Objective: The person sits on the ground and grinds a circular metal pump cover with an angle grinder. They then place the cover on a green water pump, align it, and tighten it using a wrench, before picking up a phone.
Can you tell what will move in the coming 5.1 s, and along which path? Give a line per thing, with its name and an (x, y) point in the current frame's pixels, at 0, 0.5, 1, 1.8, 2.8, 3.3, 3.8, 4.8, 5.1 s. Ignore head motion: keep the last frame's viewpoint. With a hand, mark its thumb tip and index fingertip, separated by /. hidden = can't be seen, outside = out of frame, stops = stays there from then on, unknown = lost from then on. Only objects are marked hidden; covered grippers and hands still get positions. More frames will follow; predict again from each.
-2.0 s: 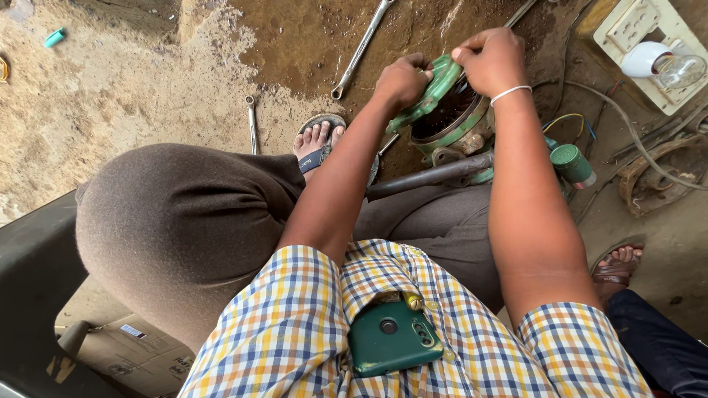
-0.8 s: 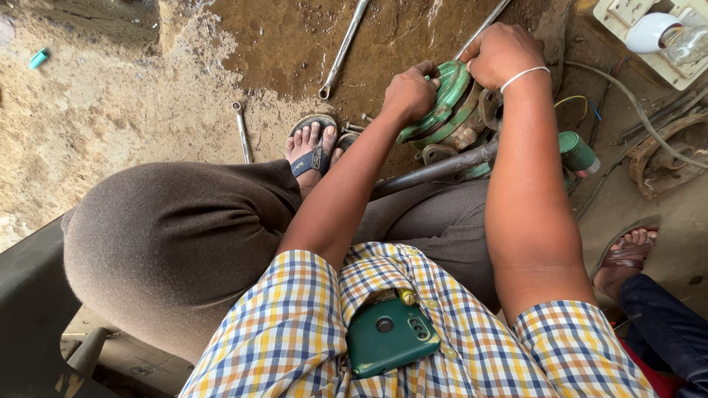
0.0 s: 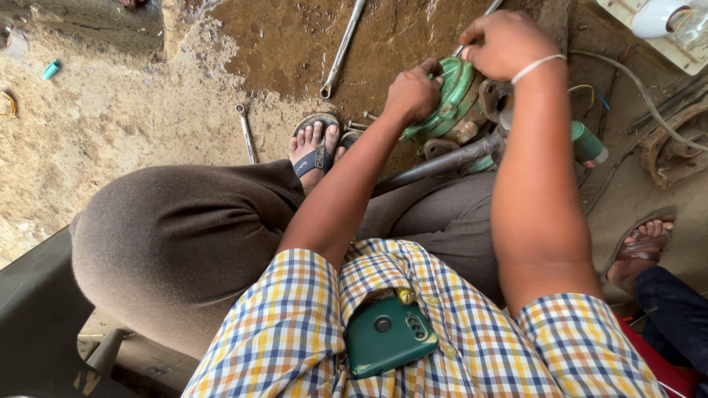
round green pump cover: (448, 96) (438, 98) (431, 97) (438, 97) stops
steel bolt: hidden hidden hidden (399, 86) (406, 117) (410, 133) (412, 134) hidden hidden
left hand: (441, 78)/(440, 71) (442, 70)/(439, 65) (399, 84)/(400, 78) (390, 105)/(414, 85) (405, 124)/(410, 102) (415, 122)/(418, 128) (416, 112)/(418, 109) (424, 96)/(423, 103) (422, 97)/(420, 107)
right hand: (464, 56)/(463, 41) (441, 122)/(451, 98) (440, 123)/(440, 87) (456, 127)/(459, 92) (457, 130)/(461, 94) (459, 131)/(464, 94) (458, 129)/(460, 94) (462, 128)/(464, 91) (464, 129)/(467, 90)

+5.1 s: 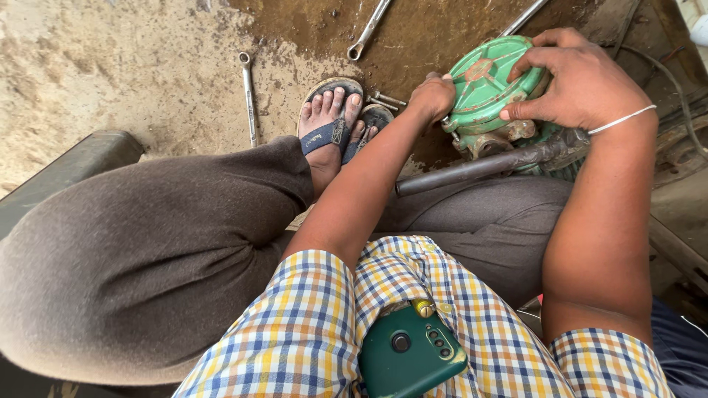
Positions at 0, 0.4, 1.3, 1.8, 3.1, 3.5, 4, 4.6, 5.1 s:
round green pump cover: (489, 82) (486, 81) (488, 81) (482, 79) (487, 84) (485, 84) (479, 98) (476, 86) (472, 66)
steel bolt: hidden (445, 121) (446, 116) (441, 119) (441, 119) (441, 119) (441, 119) (445, 113) (438, 97)
left hand: (449, 68)/(440, 78) (451, 111)/(433, 103) (460, 107)/(424, 105) (473, 43)/(439, 54) (476, 72)/(455, 60) (479, 64)/(452, 57) (477, 77)/(464, 57) (455, 100)/(420, 104) (439, 87)/(428, 67)
right hand: (507, 121)/(518, 76) (507, 118)/(514, 76) (507, 120)/(518, 76) (505, 116)/(511, 76) (519, 63)/(510, 46) (502, 71)/(507, 45) (454, 72)/(474, 66) (464, 68)/(468, 52) (464, 44)/(463, 34)

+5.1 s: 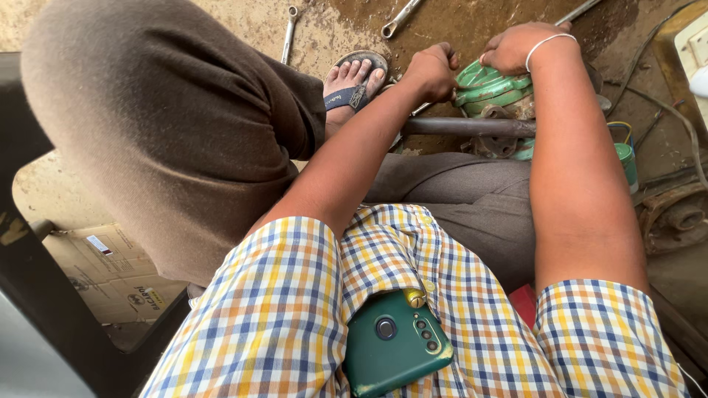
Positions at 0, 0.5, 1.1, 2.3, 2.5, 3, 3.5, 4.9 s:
left hand: (456, 91)/(450, 71) (458, 97)/(456, 90) (459, 94)/(458, 86) (462, 92)/(454, 88) (458, 93)/(454, 89) (459, 97)/(459, 89) (466, 96)/(462, 90) (462, 84)/(438, 79)
right hand: (486, 59)/(486, 54) (488, 60)/(488, 54) (488, 61)/(489, 54) (483, 66)/(490, 52) (482, 66)/(489, 52) (478, 75)/(489, 55) stops

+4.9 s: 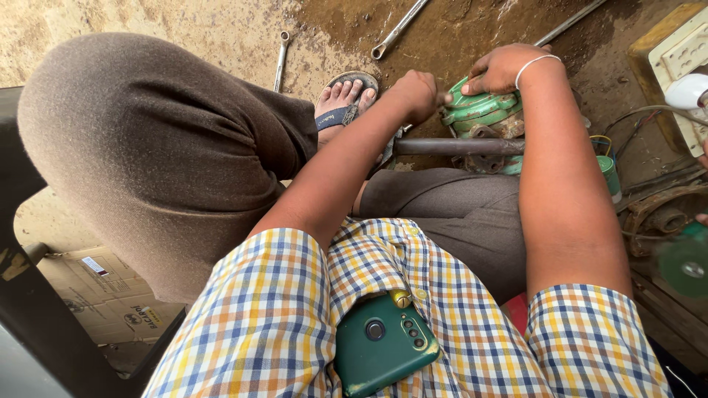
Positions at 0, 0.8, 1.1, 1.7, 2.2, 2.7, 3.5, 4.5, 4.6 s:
round green pump cover: (478, 102) (480, 103) (477, 100) (493, 93) stops
metal-handled sledge hammer: (486, 146) (486, 146) (483, 145) (451, 129) (350, 2) (343, 16) stops
left hand: (451, 100)/(428, 96) (460, 102)/(434, 116) (469, 162)/(464, 131) (414, 141)/(420, 124) (337, 31)/(328, 10) (404, 102)/(398, 105) (525, 63)/(516, 72) (545, 84)/(546, 79) (554, 82)/(559, 72)
right hand: (464, 94)/(476, 74) (464, 95)/(473, 77) (464, 91)/(470, 76) (510, 41)/(514, 30) (558, 90)/(577, 50) (583, 66)/(606, 33) (595, 75)/(608, 55) (600, 77)/(608, 65) (602, 76)/(609, 65)

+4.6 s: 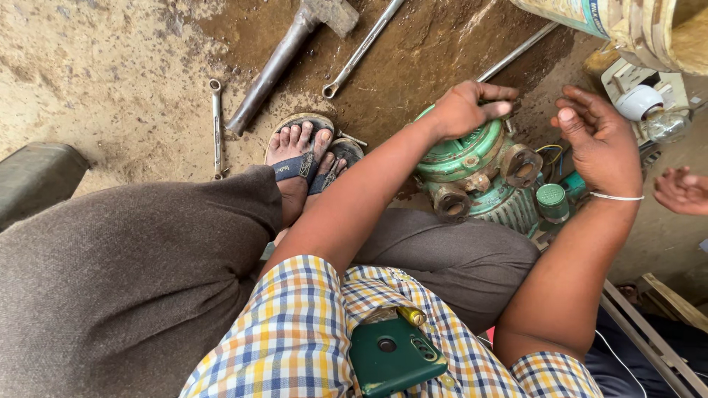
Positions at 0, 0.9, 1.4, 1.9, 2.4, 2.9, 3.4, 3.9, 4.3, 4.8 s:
left hand: (515, 110)/(519, 92) (506, 104)/(499, 98) (512, 100)/(520, 77) (493, 88)/(471, 87) (466, 82)/(479, 68) (361, 120)/(359, 111) (387, 109)/(393, 100) (415, 100)/(414, 94) (422, 102)/(413, 92) (419, 103)/(398, 96)
right hand: (561, 112)/(567, 92) (571, 108)/(578, 90) (571, 108)/(580, 86) (574, 105)/(586, 77) (568, 104)/(582, 80) (568, 109)/(585, 83) (569, 89)/(579, 66) (600, 151)/(604, 130) (583, 118)/(589, 101) (573, 122)/(575, 105)

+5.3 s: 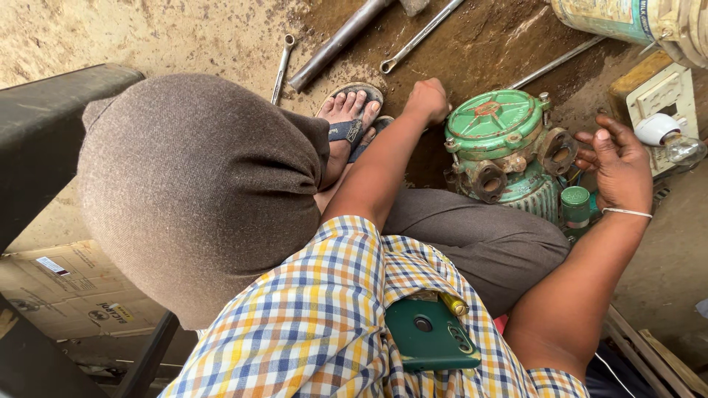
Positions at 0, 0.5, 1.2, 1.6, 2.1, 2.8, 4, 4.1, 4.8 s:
steel bolt: hidden hidden hidden hidden (490, 66) hidden (485, 86) stops
left hand: (451, 105)/(442, 96) (455, 99)/(443, 91) (455, 107)/(452, 94) (422, 122)/(416, 125) (499, 71)/(496, 61) (479, 80)/(480, 68) (501, 88)/(496, 77) (499, 73)/(471, 62) (494, 85)/(490, 78)
right hand: (599, 132)/(599, 120) (600, 132)/(600, 120) (599, 130)/(599, 119) (592, 131)/(595, 116) (568, 138)/(570, 118) (558, 143)/(560, 121) stops

